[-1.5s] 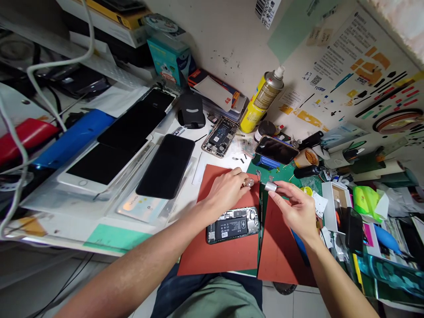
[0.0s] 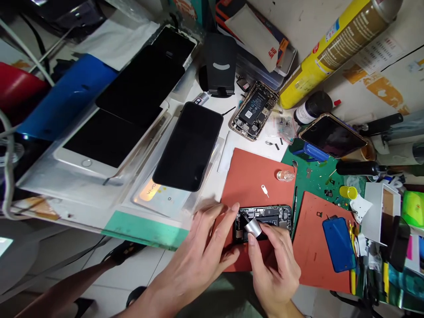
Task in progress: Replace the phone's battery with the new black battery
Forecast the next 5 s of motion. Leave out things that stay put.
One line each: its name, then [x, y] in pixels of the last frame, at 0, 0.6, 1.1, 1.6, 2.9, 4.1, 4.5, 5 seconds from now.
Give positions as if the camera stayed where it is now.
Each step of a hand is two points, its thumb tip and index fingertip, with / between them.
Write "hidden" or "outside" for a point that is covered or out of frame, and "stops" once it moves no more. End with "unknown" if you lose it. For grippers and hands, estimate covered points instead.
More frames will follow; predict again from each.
silver bottle cap with brush: [253, 229] [250, 227] [255, 225] [261, 223] [281, 222] [295, 220] [298, 220] [299, 222]
right hand: [254, 237]/[258, 227] [252, 235]/[255, 226] [255, 235]/[259, 225] [261, 232]/[266, 224] [279, 230]/[286, 223] [291, 228]/[302, 221] [294, 228]/[305, 221] [296, 229]/[307, 224]

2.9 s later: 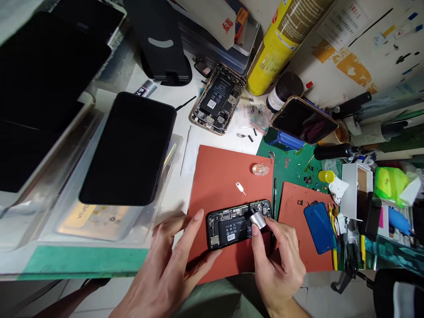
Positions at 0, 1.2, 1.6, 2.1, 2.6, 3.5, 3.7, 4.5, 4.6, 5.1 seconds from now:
opened phone with black battery: [238, 224] [238, 224] [237, 224] [238, 224] [238, 224] [245, 236] [248, 240] [249, 244] stops
silver bottle cap with brush: [258, 221] [274, 216] [277, 215] [278, 218] [279, 217] [286, 249] [288, 244] [253, 229] stops
left hand: [208, 240]/[199, 215] [205, 241]/[200, 214] [204, 243]/[208, 219] unknown
right hand: [258, 229]/[263, 222] [271, 224]/[280, 217] [274, 224]/[283, 217] [276, 225]/[285, 220] [276, 225]/[284, 219] [302, 258]/[287, 239] [302, 252]/[288, 231] [254, 238]/[256, 229] stops

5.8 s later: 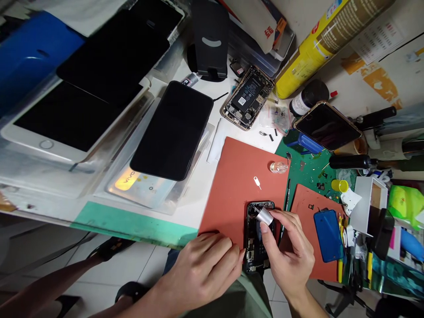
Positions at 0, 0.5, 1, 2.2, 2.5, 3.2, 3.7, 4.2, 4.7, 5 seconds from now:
silver bottle cap with brush: [264, 217] [266, 216] [268, 216] [274, 215] [276, 215] [279, 215] [281, 215] [283, 216] [286, 220] [280, 218]
right hand: [266, 226]/[269, 216] [267, 224]/[270, 214] [268, 225]/[272, 215] [273, 225]/[279, 215] [275, 224]/[280, 215] [276, 224]/[284, 214] [279, 223]/[287, 215] [280, 223]/[288, 215] [282, 227]/[292, 221] [279, 225]/[287, 217]

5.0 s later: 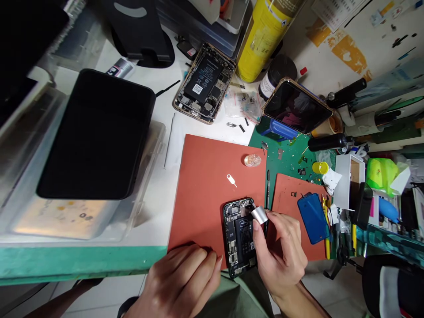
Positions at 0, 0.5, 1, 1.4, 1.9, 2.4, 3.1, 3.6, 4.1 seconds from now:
silver bottle cap with brush: [259, 216] [262, 216] [264, 219] [266, 219] [277, 232] [266, 218] [263, 208] [263, 205] [264, 204]
left hand: [208, 255]/[215, 262] [208, 255]/[214, 262] [208, 255]/[215, 262] [208, 255]/[216, 265] [225, 235]/[227, 202] [217, 229]/[225, 204] [213, 235]/[221, 209] stops
right hand: [259, 223]/[264, 215] [262, 223]/[265, 217] [263, 227]/[268, 222] [264, 226]/[270, 220] [273, 243]/[282, 232] [273, 233]/[273, 227] [282, 224]/[267, 216] [283, 223]/[266, 211] [283, 222]/[271, 207]

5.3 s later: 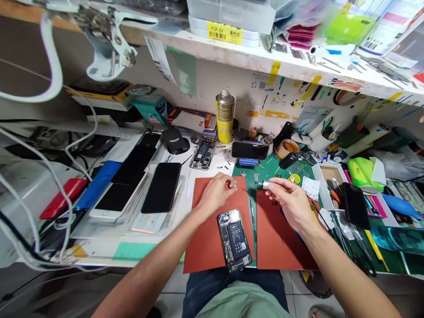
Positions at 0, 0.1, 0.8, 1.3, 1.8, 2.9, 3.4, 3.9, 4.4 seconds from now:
small clear glass bottle: [233, 185] [232, 184] [259, 205] stops
silver bottle cap with brush: [266, 185] [267, 186] [281, 204] [280, 208] [277, 209] [270, 208] [269, 205] [270, 203] hidden
left hand: [234, 188]/[234, 188] [235, 188]/[235, 188] [261, 211]/[258, 210] [260, 212]/[259, 210] [257, 213]/[258, 209] [258, 213]/[261, 211] [258, 212]/[262, 211] [257, 214]/[263, 211] [259, 210]/[262, 211]
right hand: [269, 185]/[269, 182] [271, 186]/[270, 182] [284, 211]/[282, 201] [290, 218]/[280, 213] [287, 218]/[278, 210] [282, 210]/[264, 208] [282, 206]/[268, 204] [268, 207]/[281, 205] [264, 204]/[266, 191]

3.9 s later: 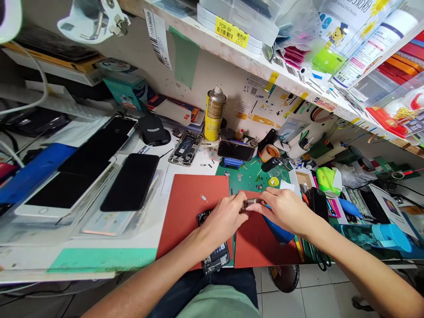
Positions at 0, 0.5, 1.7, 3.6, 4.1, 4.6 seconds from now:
left hand: [239, 214]/[245, 211] [241, 210]/[244, 211] [247, 209]/[248, 209] unknown
right hand: [250, 206]/[262, 205] [247, 203]/[250, 191] [252, 202]/[254, 198] unknown

